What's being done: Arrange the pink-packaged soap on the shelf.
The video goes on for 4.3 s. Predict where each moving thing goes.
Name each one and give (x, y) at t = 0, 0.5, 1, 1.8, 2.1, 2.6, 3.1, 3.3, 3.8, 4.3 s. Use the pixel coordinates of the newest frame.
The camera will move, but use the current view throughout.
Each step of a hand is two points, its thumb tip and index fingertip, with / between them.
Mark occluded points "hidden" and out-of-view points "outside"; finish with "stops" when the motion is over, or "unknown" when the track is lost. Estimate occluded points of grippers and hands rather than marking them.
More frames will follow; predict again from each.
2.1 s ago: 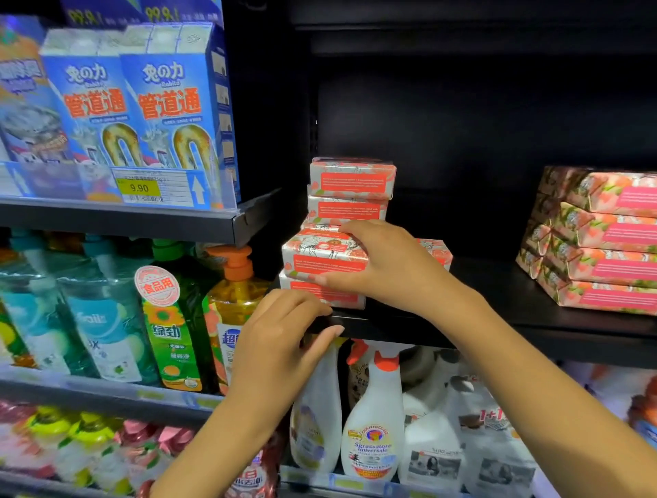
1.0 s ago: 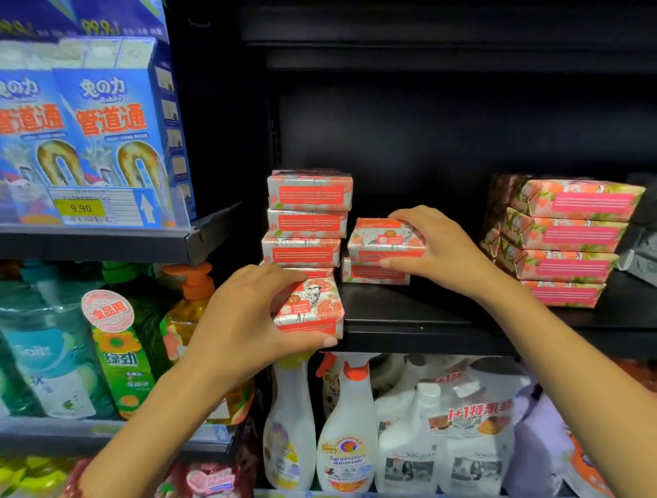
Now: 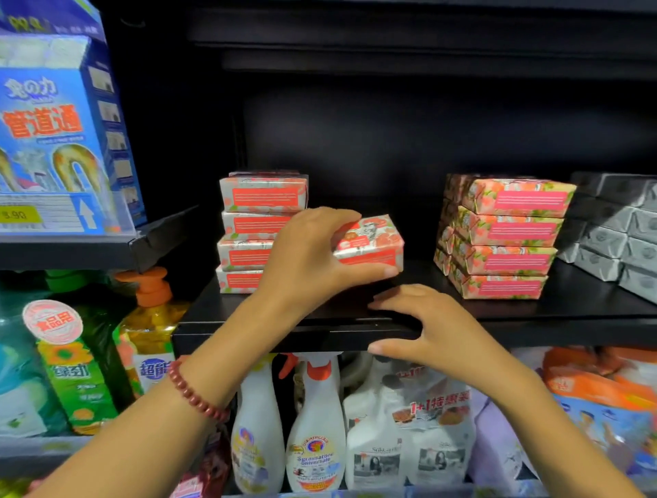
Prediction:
pink and white wrapped soap bar: (364, 244) (379, 222) (353, 219) (332, 219) stops
pink and white wrapped soap bar: (264, 193) (264, 193) (264, 193) (264, 193) (261, 193) (279, 199) (388, 248) (396, 258) (378, 195) (338, 191)
pink and white wrapped soap bar: (259, 225) (259, 225) (259, 225) (259, 225) (259, 225) (259, 225) (269, 221) (270, 222) (273, 233) (296, 284)
left hand: (396, 272)/(363, 216) (398, 234)/(374, 200) (342, 248)/(343, 217) (286, 323)/(272, 310) (286, 326)/(269, 312) (270, 298)/(265, 285) (302, 239)/(275, 197) (300, 245)/(277, 197) (300, 259)/(268, 208) (326, 315)/(298, 257)
right hand: (363, 343)/(361, 304) (367, 340)/(362, 299) (366, 341)/(363, 300) (315, 215)/(317, 188) (249, 212)/(272, 193) (276, 231)/(297, 166) (371, 280)/(404, 220) (378, 291)/(411, 230) (363, 222)/(392, 166) (332, 204)/(337, 165)

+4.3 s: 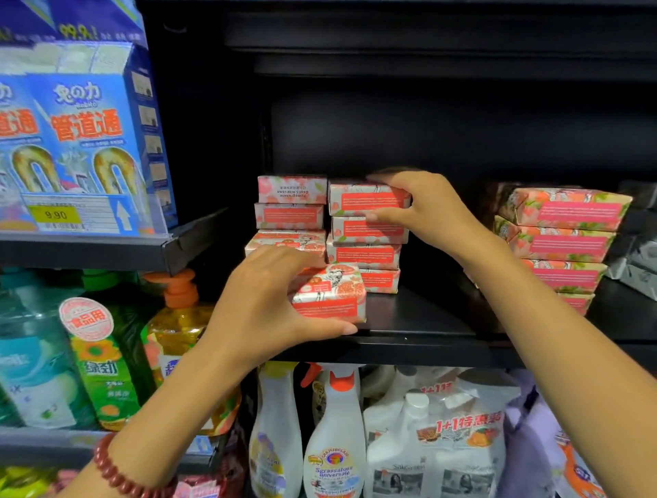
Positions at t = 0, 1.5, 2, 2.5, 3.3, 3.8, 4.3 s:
pink and white wrapped soap bar: (325, 294) (372, 294) (370, 288) (361, 296) stops
pink and white wrapped soap bar: (285, 244) (285, 244) (285, 244) (285, 244) (314, 247) (408, 277) (362, 265)
pink and white wrapped soap bar: (278, 288) (278, 288) (278, 288) (278, 288) (278, 288) (292, 280) (268, 286)
left hand: (357, 327)/(327, 264) (361, 313)/(355, 302) (354, 296)/(357, 289) (316, 334)/(293, 323) (286, 301)/(266, 269) (315, 300)/(287, 258) (300, 309)/(265, 258)
right hand: (362, 211)/(368, 171) (429, 360)/(420, 319) (425, 358)/(419, 318) (300, 253)/(300, 216) (292, 276)/(310, 217) (388, 309)/(401, 247) (344, 287)/(348, 233)

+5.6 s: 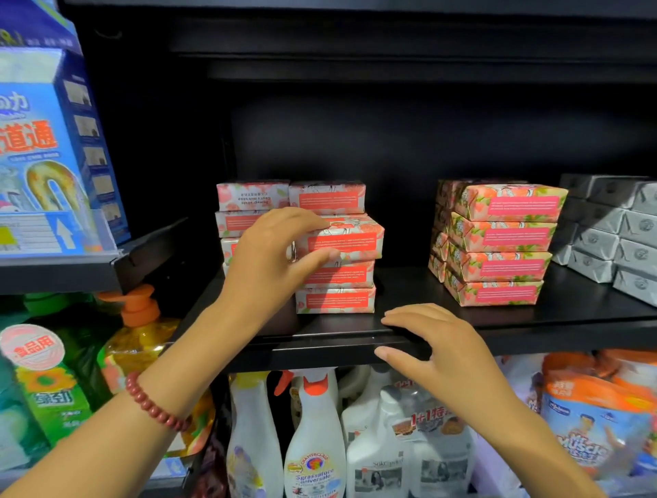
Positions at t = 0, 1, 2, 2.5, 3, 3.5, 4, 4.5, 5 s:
pink and white wrapped soap bar: (253, 195) (253, 195) (222, 203) (346, 279) (404, 296) (433, 239) (320, 209) (330, 206) (331, 202)
pink and white wrapped soap bar: (238, 223) (238, 223) (238, 223) (238, 223) (262, 221) (241, 266) (264, 311) (329, 322) (346, 320)
left hand: (337, 253)/(321, 225) (262, 342)/(257, 319) (259, 346)/(256, 319) (258, 294)/(247, 265) (277, 246)/(262, 203) (247, 283)/(228, 254) (269, 319)/(248, 289) (336, 325)/(326, 294) (347, 330)/(343, 301)
right hand: (376, 353)/(378, 323) (210, 213)/(220, 177) (216, 223)/(227, 193) (332, 282)/(336, 241) (395, 301)/(400, 257) (418, 247)/(434, 207) (310, 238)/(320, 197) (357, 217)/(362, 189) (406, 361)/(405, 327)

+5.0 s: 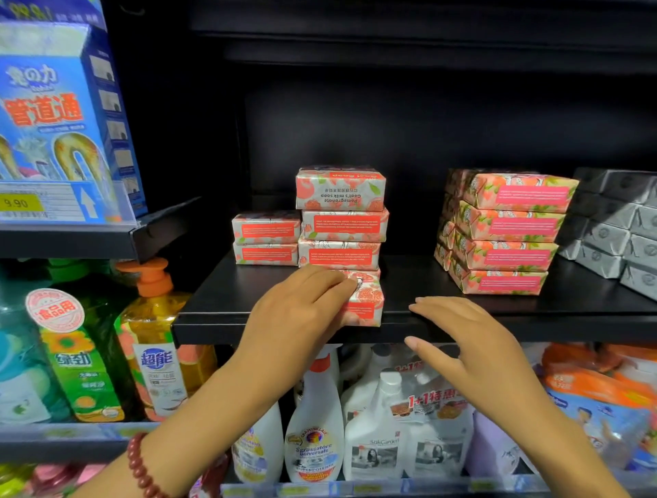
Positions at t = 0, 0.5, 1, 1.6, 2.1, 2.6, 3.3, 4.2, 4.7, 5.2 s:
pink and white wrapped soap bar: (349, 298) (349, 286) (339, 283) stops
pink and white wrapped soap bar: (266, 227) (266, 227) (266, 227) (259, 228) (247, 221) (320, 220) (401, 247) (335, 252) (342, 261) (342, 261)
pink and white wrapped soap bar: (266, 254) (266, 254) (266, 254) (266, 254) (266, 254) (266, 254) (270, 264) (252, 248) (359, 225) (347, 224)
left hand: (350, 308)/(348, 281) (345, 305)/(347, 278) (340, 297)/(322, 258) (259, 305)/(255, 296) (258, 306)/(253, 303) (275, 271)/(268, 247) (287, 275)/(267, 250) (277, 267)/(253, 224) (378, 239)/(360, 196) (349, 231)/(334, 205)
right hand: (406, 341)/(407, 310) (412, 343)/(409, 311) (393, 306)/(397, 284) (259, 243)/(257, 221) (245, 230)/(247, 211) (312, 238)/(322, 198) (396, 266)/(398, 227) (328, 277)/(337, 241) (394, 340)/(402, 299) (394, 333)/(404, 299)

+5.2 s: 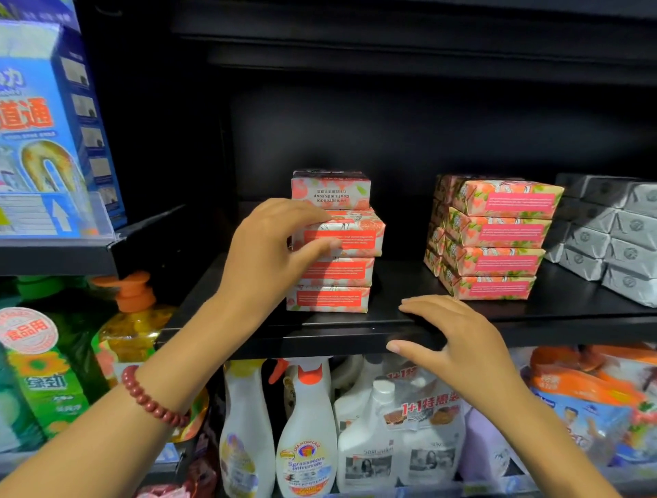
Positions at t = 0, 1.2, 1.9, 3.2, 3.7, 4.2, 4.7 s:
pink and green rose goat soap bar: (508, 198) (467, 201) (486, 269) (516, 281) (518, 285) (577, 287) (548, 280)
left hand: (341, 240)/(325, 213) (469, 302)/(439, 297) (531, 267)/(483, 279) (566, 307)/(501, 236) (557, 321)/(525, 247) (508, 310)/(466, 298) (500, 310)/(462, 300)
right hand: (388, 343)/(396, 307) (500, 226)/(514, 186) (538, 297)/(552, 233) (559, 281)/(567, 255) (541, 308)/(537, 247) (588, 306)/(599, 255) (564, 295)/(552, 263)

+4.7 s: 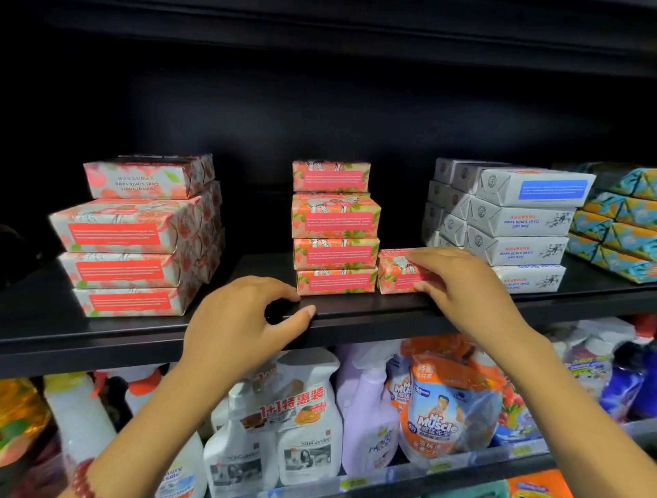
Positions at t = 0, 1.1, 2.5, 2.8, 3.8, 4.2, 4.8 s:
pink and green rose goat soap bar: (336, 216) (323, 232) (331, 276) (345, 274) (384, 254) (421, 246) (409, 238)
left hand: (313, 307)/(303, 295) (251, 231)/(287, 266) (326, 315)/(303, 235) (341, 306)/(318, 221) (324, 297)/(307, 244) (313, 308)/(300, 307) (313, 308)/(299, 304)
right hand: (416, 285)/(407, 252) (345, 246)/(340, 217) (329, 336)/(343, 205) (348, 297)/(347, 232) (382, 280)/(392, 214) (419, 268)/(427, 213) (410, 244)/(405, 212)

